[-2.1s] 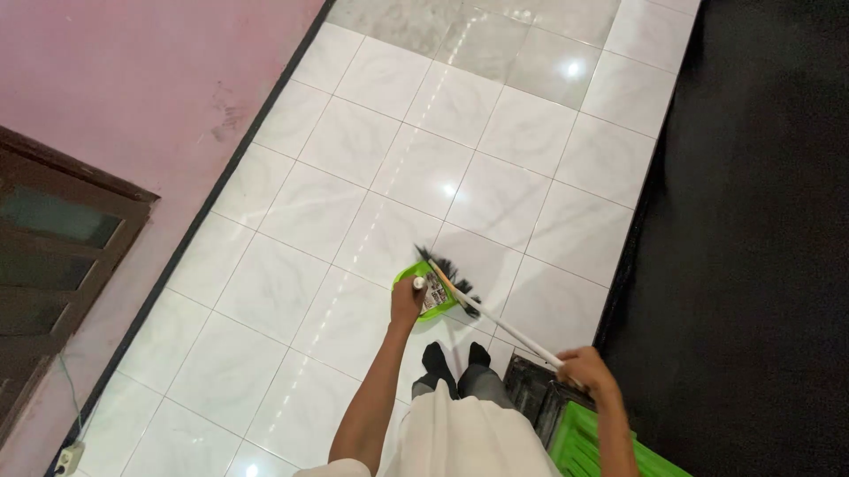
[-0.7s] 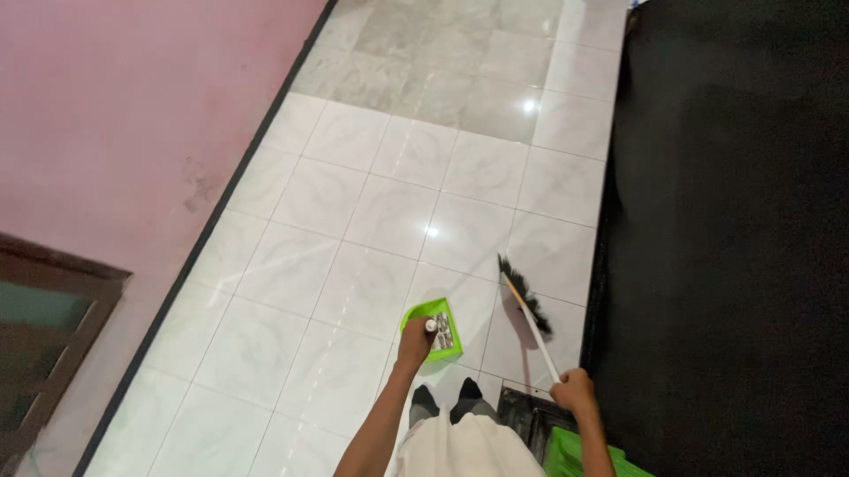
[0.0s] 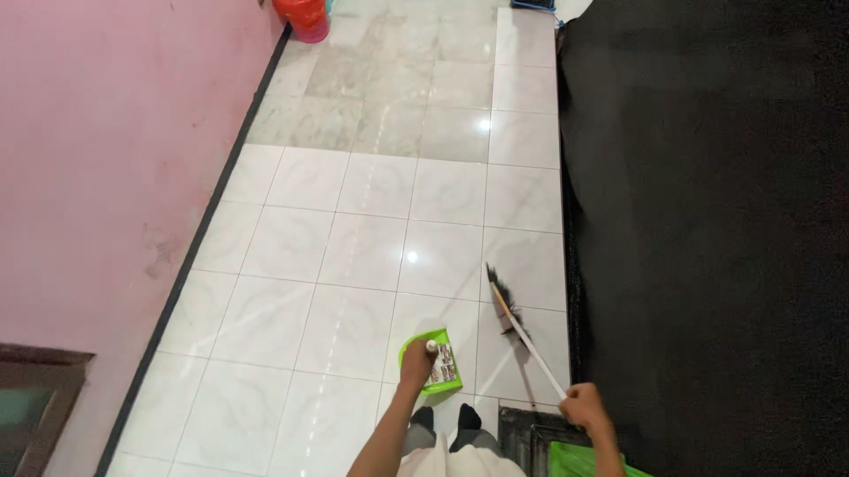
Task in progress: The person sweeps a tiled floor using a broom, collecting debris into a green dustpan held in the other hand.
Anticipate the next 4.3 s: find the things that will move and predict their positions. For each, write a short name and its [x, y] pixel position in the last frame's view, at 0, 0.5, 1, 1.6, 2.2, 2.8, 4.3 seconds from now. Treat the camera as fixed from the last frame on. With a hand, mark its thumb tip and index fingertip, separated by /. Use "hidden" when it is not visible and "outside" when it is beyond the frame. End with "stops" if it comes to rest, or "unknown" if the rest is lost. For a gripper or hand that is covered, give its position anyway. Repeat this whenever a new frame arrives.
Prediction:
green long-handled dustpan: [439, 362] [431, 354] [452, 355] [464, 361] [430, 347] [448, 317] [460, 297]
black-bristled broom with white handle: [519, 330] [457, 372] [561, 331] [546, 377] [456, 379] [552, 264] [517, 289]
left hand: [437, 349]/[432, 343] [441, 345]/[436, 346] [446, 353]/[443, 352] [464, 352]/[459, 351] [450, 354]/[447, 353] [441, 312]/[439, 314] [449, 293]/[443, 296]
right hand: [559, 406]/[559, 401] [519, 441]/[514, 434] [566, 406]/[567, 403] outside/[589, 469] [492, 460]/[493, 444] [586, 326]/[588, 315] [559, 318]/[555, 311]

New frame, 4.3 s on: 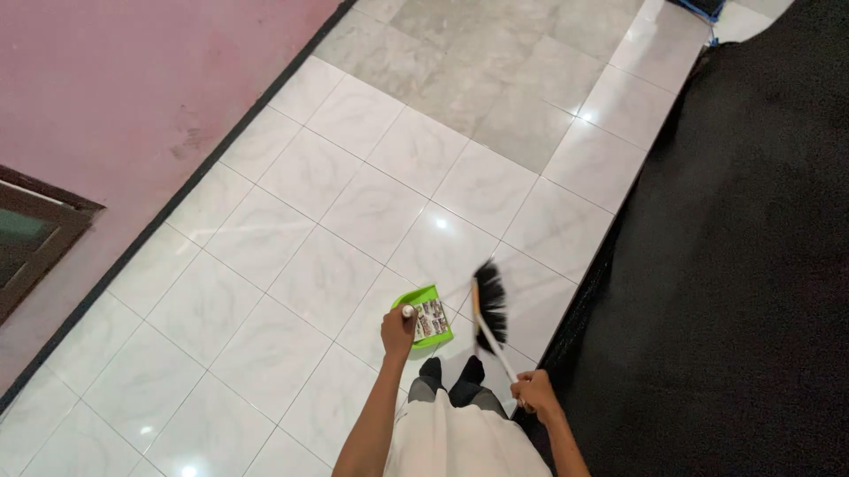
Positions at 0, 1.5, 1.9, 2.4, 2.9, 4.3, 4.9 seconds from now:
green long-handled dustpan: [426, 318] [414, 321] [424, 316] [423, 320] [393, 289] [362, 258] [325, 225]
black-bristled broom with white handle: [490, 335] [538, 262] [506, 275] [442, 309] [514, 210] [410, 275] [420, 153]
left hand: [416, 309]/[411, 308] [395, 311]/[385, 312] [400, 300]/[391, 303] [394, 312]/[388, 315] [369, 295]/[370, 297] [348, 249]/[343, 252] [306, 223]/[305, 227]
right hand: [512, 389]/[515, 377] [606, 272]/[611, 284] [554, 299]/[552, 288] [534, 309]/[522, 306] [576, 251]/[571, 238] [485, 273]/[478, 267] [471, 175]/[470, 169]

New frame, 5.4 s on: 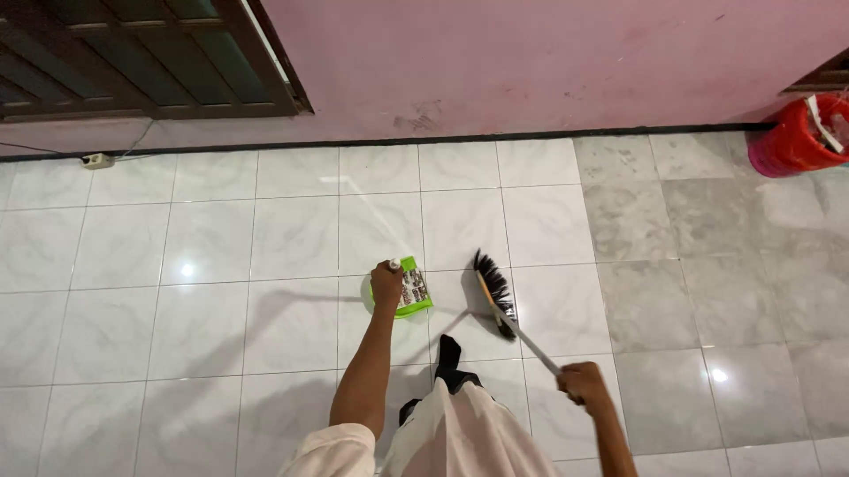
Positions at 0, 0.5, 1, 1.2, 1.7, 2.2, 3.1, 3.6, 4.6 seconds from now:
green long-handled dustpan: [409, 288] [416, 282] [414, 273] [409, 283] [409, 233] [417, 210] [412, 215] [406, 211] [431, 160]
black-bristled broom with white handle: [509, 322] [518, 289] [448, 325] [460, 313] [544, 254] [501, 245] [442, 236] [435, 246] [516, 162]
left hand: [401, 263]/[396, 262] [406, 258]/[398, 255] [407, 263]/[399, 261] [398, 258]/[394, 259] [393, 210]/[389, 213] [408, 189]/[402, 190] [412, 196]/[405, 198] [403, 198]/[399, 202] [420, 138]/[415, 142]
right hand: [558, 380]/[556, 373] [540, 342]/[543, 338] [505, 372]/[502, 360] [546, 381]/[537, 365] [557, 313]/[560, 308] [531, 286]/[532, 293] [480, 284]/[484, 277] [483, 281]/[483, 275] [573, 190]/[578, 198]

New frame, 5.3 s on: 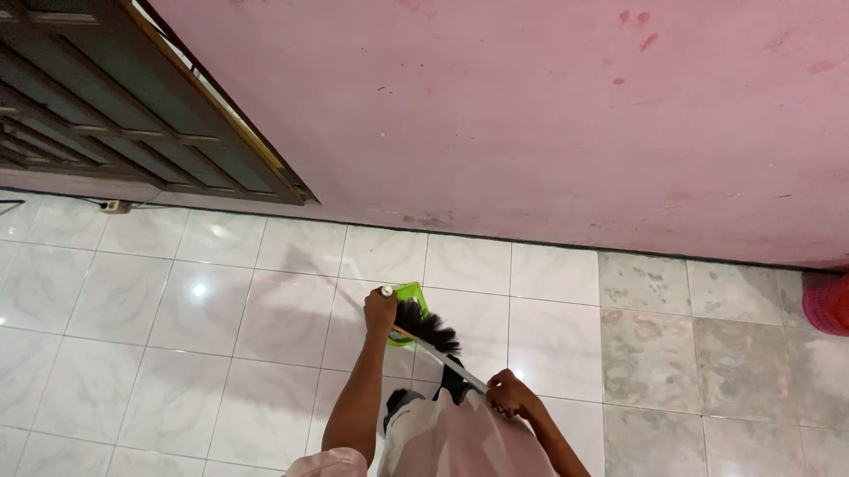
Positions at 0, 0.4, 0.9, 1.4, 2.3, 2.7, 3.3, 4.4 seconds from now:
green long-handled dustpan: [403, 306] [397, 315] [396, 251] [404, 247] [402, 242] [411, 247] [488, 249] [490, 240]
black-bristled broom with white handle: [435, 352] [465, 342] [536, 292] [501, 293] [416, 297] [470, 294] [630, 295] [577, 270]
left hand: [395, 289]/[389, 289] [370, 295]/[370, 307] [378, 244]/[377, 249] [390, 231]/[389, 234] [399, 232]/[396, 231] [404, 239]/[401, 242] [484, 243]/[482, 247] [483, 219]/[479, 221]
right hand: [489, 396]/[490, 394] [555, 418]/[551, 411] [536, 349]/[535, 356] [542, 359]/[540, 365] [451, 356]/[453, 353] [534, 386]/[531, 383] [619, 337]/[618, 344] [591, 329]/[595, 327]

